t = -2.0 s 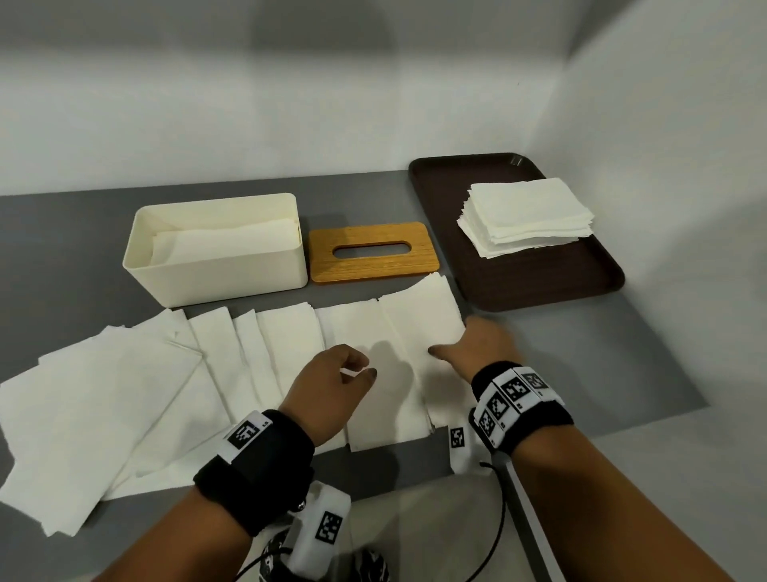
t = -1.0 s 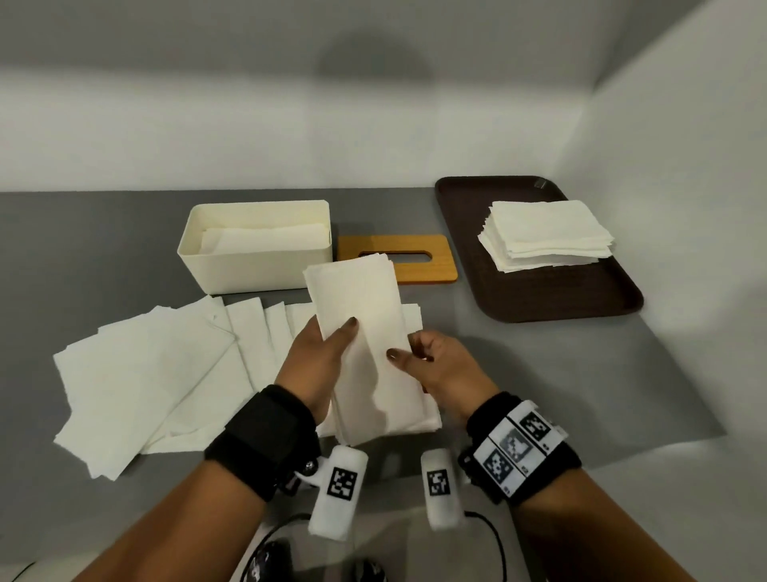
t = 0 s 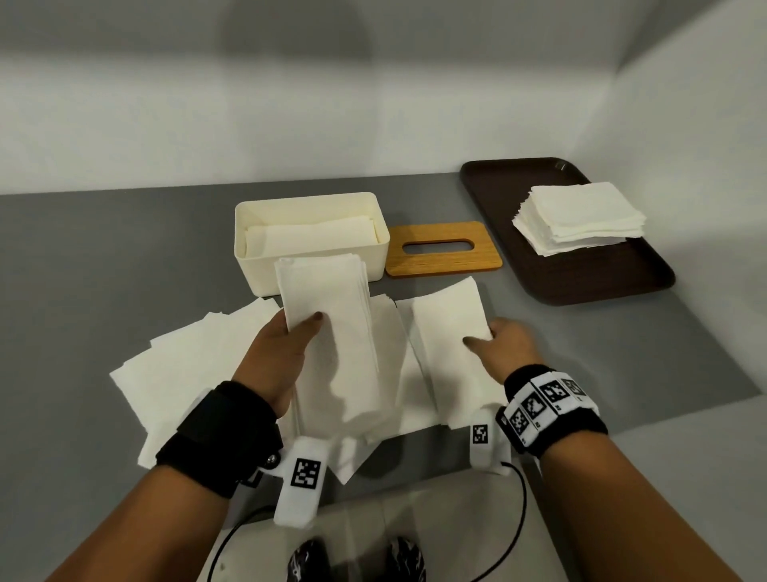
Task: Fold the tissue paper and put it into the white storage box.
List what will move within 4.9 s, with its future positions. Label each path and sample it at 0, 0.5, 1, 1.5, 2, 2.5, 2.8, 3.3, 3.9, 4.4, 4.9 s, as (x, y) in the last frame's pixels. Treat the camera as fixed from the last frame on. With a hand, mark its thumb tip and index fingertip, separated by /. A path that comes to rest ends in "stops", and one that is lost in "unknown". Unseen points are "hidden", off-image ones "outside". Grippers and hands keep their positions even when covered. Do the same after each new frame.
bunch of folded white tissues: (334, 344) (386, 330) (363, 327) (369, 349) (365, 304) (302, 210) (313, 223) (311, 234) stops
left hand: (320, 316)/(330, 308) (332, 291)/(352, 293) (345, 293)/(355, 286) (377, 319)/(380, 306) (311, 320)/(310, 301) (263, 205)/(251, 193) (275, 213)/(256, 198) (274, 215)/(248, 194) (246, 232)/(244, 217) (274, 331)/(276, 320) (348, 313)/(366, 332)
right hand: (464, 339)/(471, 341) (434, 309)/(425, 295) (400, 280)/(405, 279) (386, 294)/(392, 277) (424, 268)/(425, 258) (382, 339)/(387, 335) (374, 341)/(382, 337) (372, 340)/(381, 336) (348, 359)/(372, 345) (347, 351)/(354, 349) (394, 323)/(392, 326)

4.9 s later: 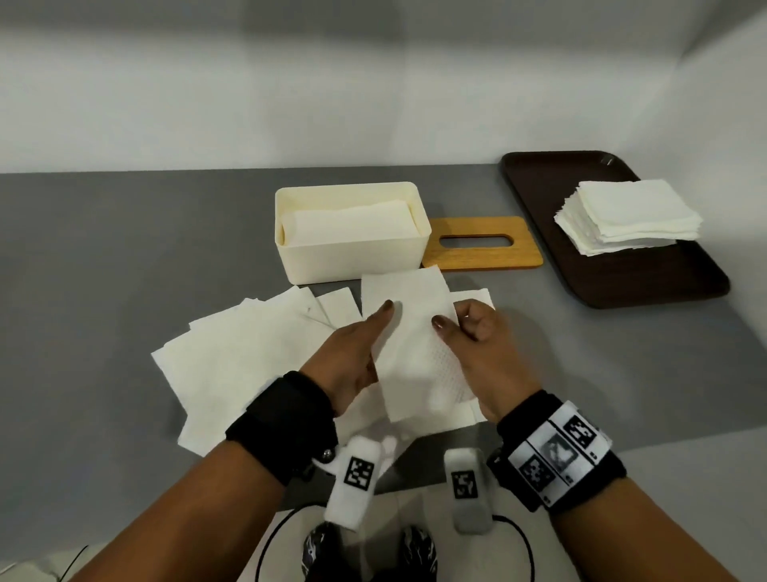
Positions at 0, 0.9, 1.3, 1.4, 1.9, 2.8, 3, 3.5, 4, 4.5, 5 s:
bunch of folded white tissues: (415, 343) (334, 358) (327, 357) (326, 357) (393, 333) (378, 346) (377, 349) (399, 310) (348, 334) (374, 347) (377, 222)
left hand: (391, 306)/(406, 326) (324, 319)/(337, 320) (311, 320)/(326, 319) (310, 318)/(324, 318) (345, 279)/(373, 287) (368, 314)/(379, 311) (364, 313)/(374, 311) (339, 288)/(367, 294) (310, 278)/(346, 287) (366, 323)/(390, 295) (320, 236)/(313, 213)
right hand: (437, 319)/(435, 322) (412, 362)/(441, 350) (428, 331)/(435, 337) (442, 320)/(448, 312) (407, 311)/(402, 304) (465, 350)/(496, 345) (466, 353)/(492, 354) (436, 283)/(424, 262) (354, 317)/(345, 316) (361, 303)/(375, 279) (425, 195)/(420, 188)

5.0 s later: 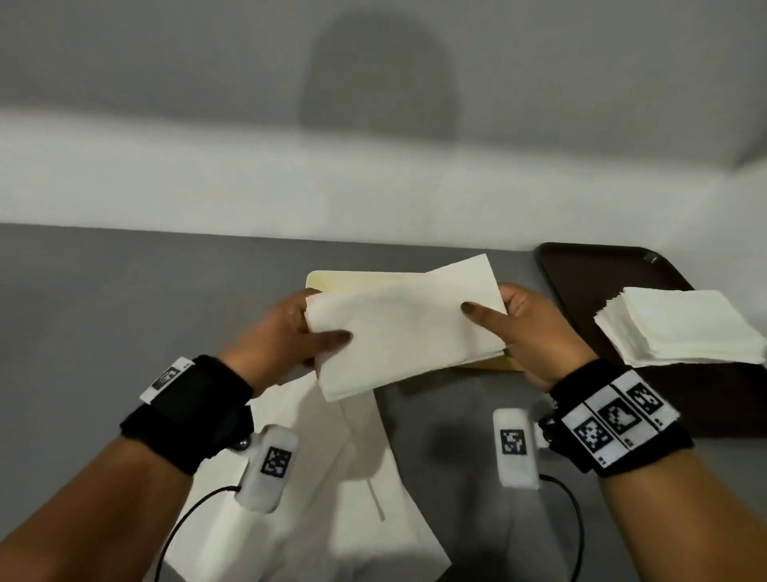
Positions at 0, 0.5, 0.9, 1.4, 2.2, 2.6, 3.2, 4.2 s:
bunch of folded white tissues: (407, 328) (387, 313) (386, 315) (380, 320) (370, 318) stops
bunch of folded white tissues: hidden hidden hidden hidden (272, 479) (255, 485) (151, 443) (240, 447)
left hand: (347, 338)/(342, 312) (340, 304)/(330, 265) (362, 323)/(356, 296) (362, 338)/(356, 312) (251, 454)/(242, 442) (272, 476)/(242, 407) (136, 418)/(150, 402) (176, 382)/(228, 385)
right hand: (461, 307)/(456, 298) (428, 311)/(438, 280) (417, 320)/(414, 290) (410, 320)/(402, 309) (310, 453)/(333, 416) (301, 436)/(307, 426) (281, 435)/(314, 406) (279, 375)/(271, 365)

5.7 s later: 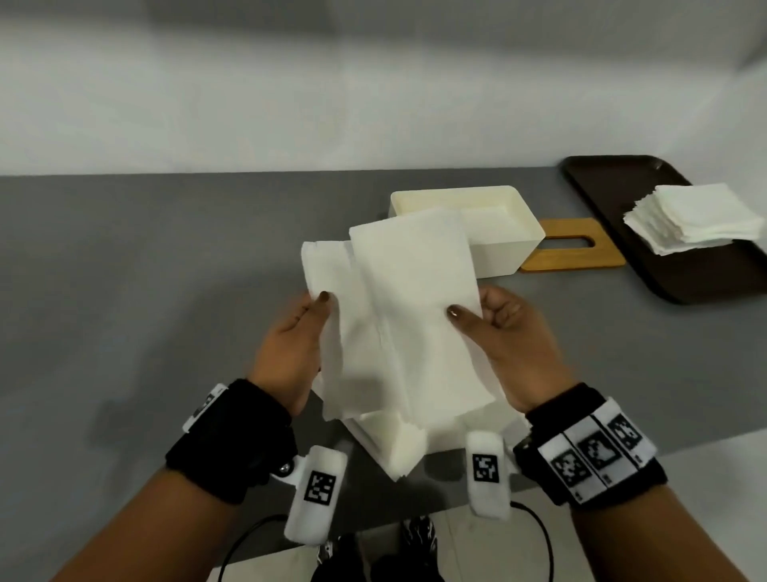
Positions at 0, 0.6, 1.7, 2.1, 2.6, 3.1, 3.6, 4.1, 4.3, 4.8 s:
bunch of folded white tissues: (401, 322) (382, 323) (397, 316) (444, 302) (466, 235) (468, 209) (465, 224) stops
left hand: (327, 295)/(347, 296) (322, 287)/(344, 281) (375, 293)/(388, 278) (435, 324)/(430, 291) (401, 243)/(391, 223) (402, 226)/(395, 222) (404, 228)/(399, 229) (384, 282)/(385, 286) (384, 303)/(385, 306) (375, 328)/(375, 331)
right hand: (453, 311)/(447, 301) (438, 305)/(423, 316) (419, 276)/(413, 280) (459, 273)/(463, 246) (530, 247)/(522, 234) (514, 210)/(512, 202) (513, 204)/(531, 183) (465, 342)/(497, 340) (459, 349)/(496, 345) (485, 327)/(498, 332)

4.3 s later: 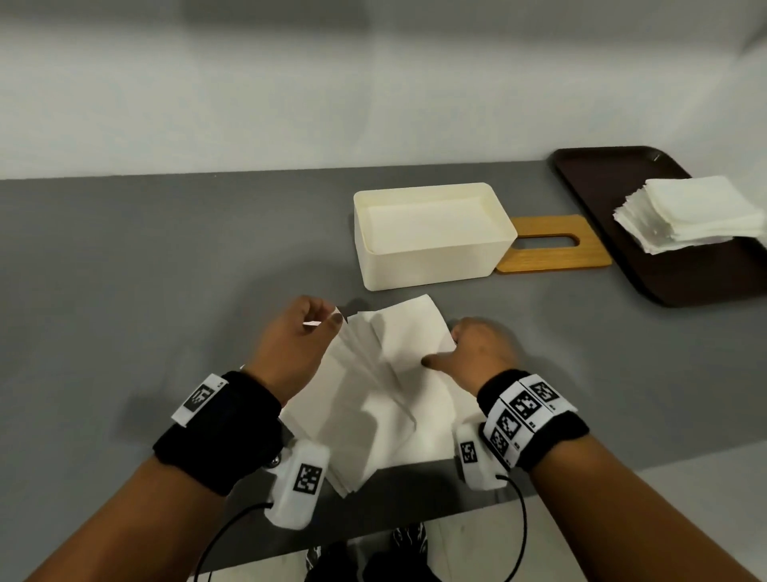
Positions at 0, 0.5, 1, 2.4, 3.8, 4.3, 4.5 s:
bunch of folded white tissues: (425, 366) (435, 356) (378, 352) (363, 345) (385, 282) (338, 345) (335, 339)
left hand: (337, 309)/(337, 313) (326, 337)/(326, 339) (362, 322)/(376, 313) (222, 320)/(237, 318) (284, 326)/(311, 328) (289, 326)/(314, 332) (271, 317)/(300, 317)
right hand: (423, 356)/(460, 352) (449, 333)/(460, 339) (397, 323)/(396, 322) (379, 340)/(379, 327) (394, 296)/(364, 270) (353, 317)/(352, 308) (361, 319)/(358, 312)

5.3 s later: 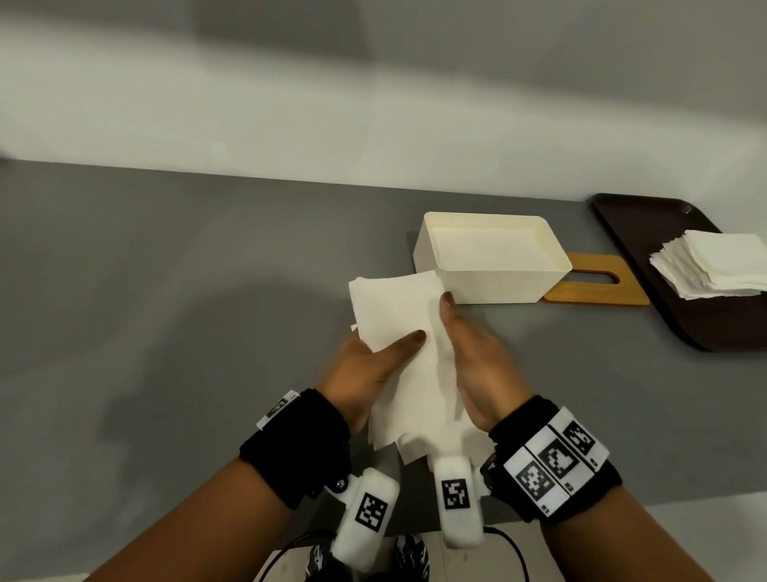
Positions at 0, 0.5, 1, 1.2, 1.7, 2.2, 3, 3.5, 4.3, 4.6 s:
bunch of folded white tissues: (407, 358) (428, 323) (457, 347) (462, 343) (519, 245) (496, 243) (493, 249) stops
folded white tissue sheet: hidden (405, 401) (405, 401) (405, 401) (405, 401) (405, 401) (405, 401) (401, 369) (366, 367) (363, 369)
few folded white tissues: hidden (465, 405) (465, 405) (465, 405) (465, 405) (465, 405) (465, 405) (465, 405) (449, 397) (449, 395)
left hand: (417, 333)/(422, 317) (381, 312)/(379, 297) (426, 352)/(413, 325) (418, 334)/(415, 326) (424, 236)/(426, 243) (432, 256)/(429, 254) (380, 307)/(377, 313) (367, 355)/(361, 359) (363, 338)/(373, 326) (360, 339)/(377, 328)
right hand: (443, 294)/(419, 299) (472, 362)/(477, 357) (489, 370)/(501, 347) (498, 360)/(501, 345) (581, 265)/(576, 258) (538, 242)/(538, 237) (436, 374)/(453, 362) (420, 372)/(421, 370) (442, 399)/(482, 392) (447, 400)/(486, 381)

